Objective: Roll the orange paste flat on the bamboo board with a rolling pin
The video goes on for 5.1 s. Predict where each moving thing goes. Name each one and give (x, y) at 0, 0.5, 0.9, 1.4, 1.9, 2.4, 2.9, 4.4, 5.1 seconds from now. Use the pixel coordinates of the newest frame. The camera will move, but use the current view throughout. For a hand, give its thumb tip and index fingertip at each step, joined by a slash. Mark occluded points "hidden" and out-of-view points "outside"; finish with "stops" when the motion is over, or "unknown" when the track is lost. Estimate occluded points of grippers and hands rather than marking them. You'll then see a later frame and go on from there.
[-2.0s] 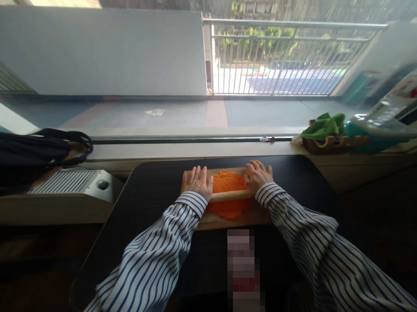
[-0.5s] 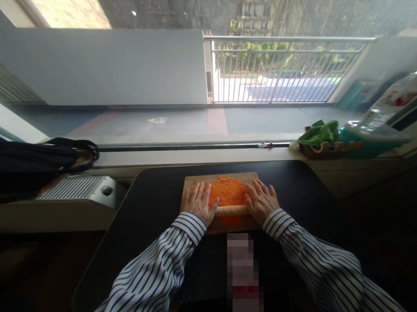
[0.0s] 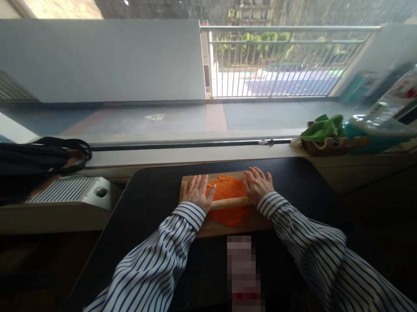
wooden rolling pin: (229, 203) (230, 207) (229, 210) (227, 200) (231, 205) (230, 202) (229, 195) stops
left hand: (214, 186)/(206, 175) (213, 194)/(206, 182) (213, 197)/(205, 185) (211, 181)/(203, 172) (216, 194)/(208, 182) (217, 188)/(207, 177) (215, 176)/(206, 168) (216, 169)/(208, 162) (218, 182)/(210, 172)
right hand: (245, 179)/(244, 172) (244, 187)/(244, 179) (244, 192)/(244, 181) (239, 174)/(240, 167) (245, 184)/(243, 176) (243, 180)/(241, 173) (239, 170)/(236, 164) (241, 173)/(238, 166) (238, 182)/(236, 171)

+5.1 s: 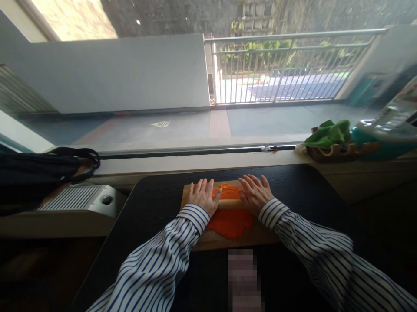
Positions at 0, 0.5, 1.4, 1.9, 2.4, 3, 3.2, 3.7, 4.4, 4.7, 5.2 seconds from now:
wooden rolling pin: (230, 205) (231, 196) (230, 203) (231, 197) (230, 200) (230, 201) (229, 198) (228, 192) (229, 197) (229, 193) (228, 191)
left hand: (220, 191)/(212, 180) (220, 175)/(214, 168) (221, 189)/(212, 179) (220, 178)/(213, 172) (218, 185)/(212, 177) (222, 188)/(213, 179) (221, 183)/(215, 175) (220, 172)/(214, 167) (221, 187)/(216, 177) (219, 178)/(216, 170) (217, 174)/(213, 168)
right hand: (241, 191)/(239, 180) (241, 175)/(239, 172) (243, 192)/(242, 183) (241, 181)/(239, 175) (240, 190)/(239, 184) (238, 190)/(239, 181) (237, 185)/(238, 177) (237, 174)/(236, 169) (239, 186)/(237, 178) (239, 177)/(236, 170) (238, 174)/(236, 170)

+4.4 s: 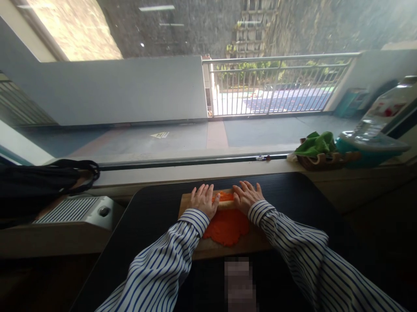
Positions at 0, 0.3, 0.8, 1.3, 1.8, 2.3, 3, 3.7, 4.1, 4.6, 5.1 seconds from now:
wooden rolling pin: (225, 205) (225, 202) (224, 199) (226, 199) (224, 194) (227, 200) (225, 197) (230, 208) (229, 209) (228, 200) (229, 205)
left hand: (217, 195)/(213, 185) (216, 187)/(213, 179) (214, 183)/(210, 177) (219, 187)/(211, 181) (216, 179)/(211, 175) (219, 191)/(213, 183) (219, 185)/(214, 178) (224, 208)/(216, 195) (225, 212)/(216, 196) (223, 190)/(216, 184) (225, 203)/(217, 191)
right hand: (234, 194)/(233, 187) (234, 185)/(232, 179) (233, 182)/(231, 178) (236, 188)/(234, 180) (234, 179)/(232, 177) (236, 191)/(236, 184) (234, 185)/(233, 180) (239, 210)/(240, 197) (240, 215)/(240, 199) (234, 191)/(236, 184) (237, 204)/(238, 193)

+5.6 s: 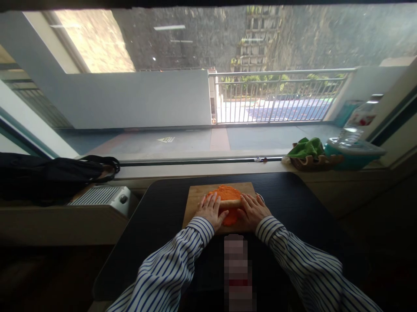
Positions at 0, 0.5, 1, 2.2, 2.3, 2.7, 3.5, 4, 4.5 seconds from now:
wooden rolling pin: (231, 204) (231, 211) (226, 211) (201, 198) (201, 197) (203, 197) (207, 199) stops
left hand: (226, 211)/(219, 197) (219, 219)/(221, 206) (211, 217)/(215, 209) (193, 209)/(192, 205) (192, 209)/(192, 206) (198, 204)/(196, 202) (201, 205)/(205, 199) stops
right hand: (239, 210)/(240, 196) (246, 216)/(241, 207) (246, 212)/(239, 205) (216, 189)/(208, 187) (215, 189)/(207, 187) (209, 183)/(206, 183) (209, 186)/(208, 182) (208, 185)/(208, 181) (210, 186)/(211, 180)

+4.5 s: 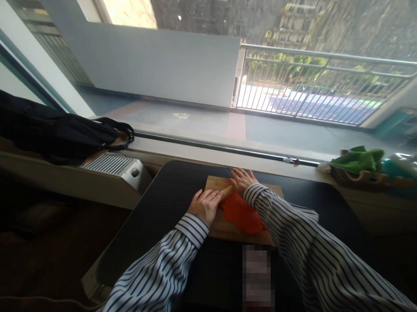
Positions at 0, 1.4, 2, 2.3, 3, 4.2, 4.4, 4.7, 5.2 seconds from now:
wooden rolling pin: (225, 192) (229, 196) (224, 192) (228, 193) (227, 197) (230, 203) (228, 200) (225, 196) (222, 191)
left hand: (217, 200)/(224, 193) (222, 209)/(227, 198) (215, 198)/(219, 189) (217, 203)/(224, 194) (217, 208)/(222, 196) (216, 210)/(219, 201) (219, 206)/(218, 195) (217, 199)/(215, 188) (214, 189)/(210, 179)
right hand: (231, 179)/(231, 172) (236, 185)/(237, 176) (228, 177)/(228, 170) (233, 180)/(232, 174) (237, 186)/(236, 181) (244, 196)/(239, 193) (241, 191)/(237, 186) (236, 183)/(232, 179) (231, 176)/(228, 174)

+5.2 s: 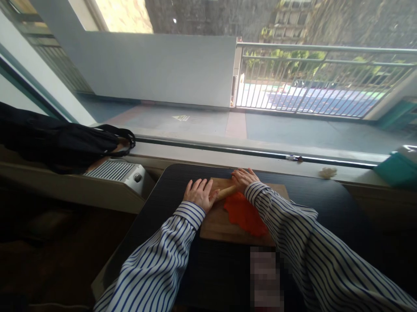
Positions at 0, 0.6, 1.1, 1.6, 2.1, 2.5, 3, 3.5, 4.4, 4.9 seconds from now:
wooden rolling pin: (225, 192) (227, 194) (230, 197) (234, 183) (238, 185) (238, 187) (237, 186) (241, 183) (241, 184) (244, 179)
left hand: (217, 191)/(213, 180) (219, 195)/(216, 186) (223, 204)/(222, 197) (228, 186)/(227, 180) (227, 189)/(229, 183) (227, 193)/(230, 185) (224, 194)/(229, 185) (225, 187)/(232, 179) (228, 192)/(234, 186) (228, 181)/(238, 175)
right hand: (233, 177)/(230, 174) (235, 180)/(232, 176) (242, 189)/(238, 187) (245, 177)/(243, 178) (249, 182)/(244, 179) (251, 185)/(245, 181) (250, 188)/(245, 181) (254, 184)/(249, 179) (256, 183)/(249, 181) (259, 181)/(254, 177)

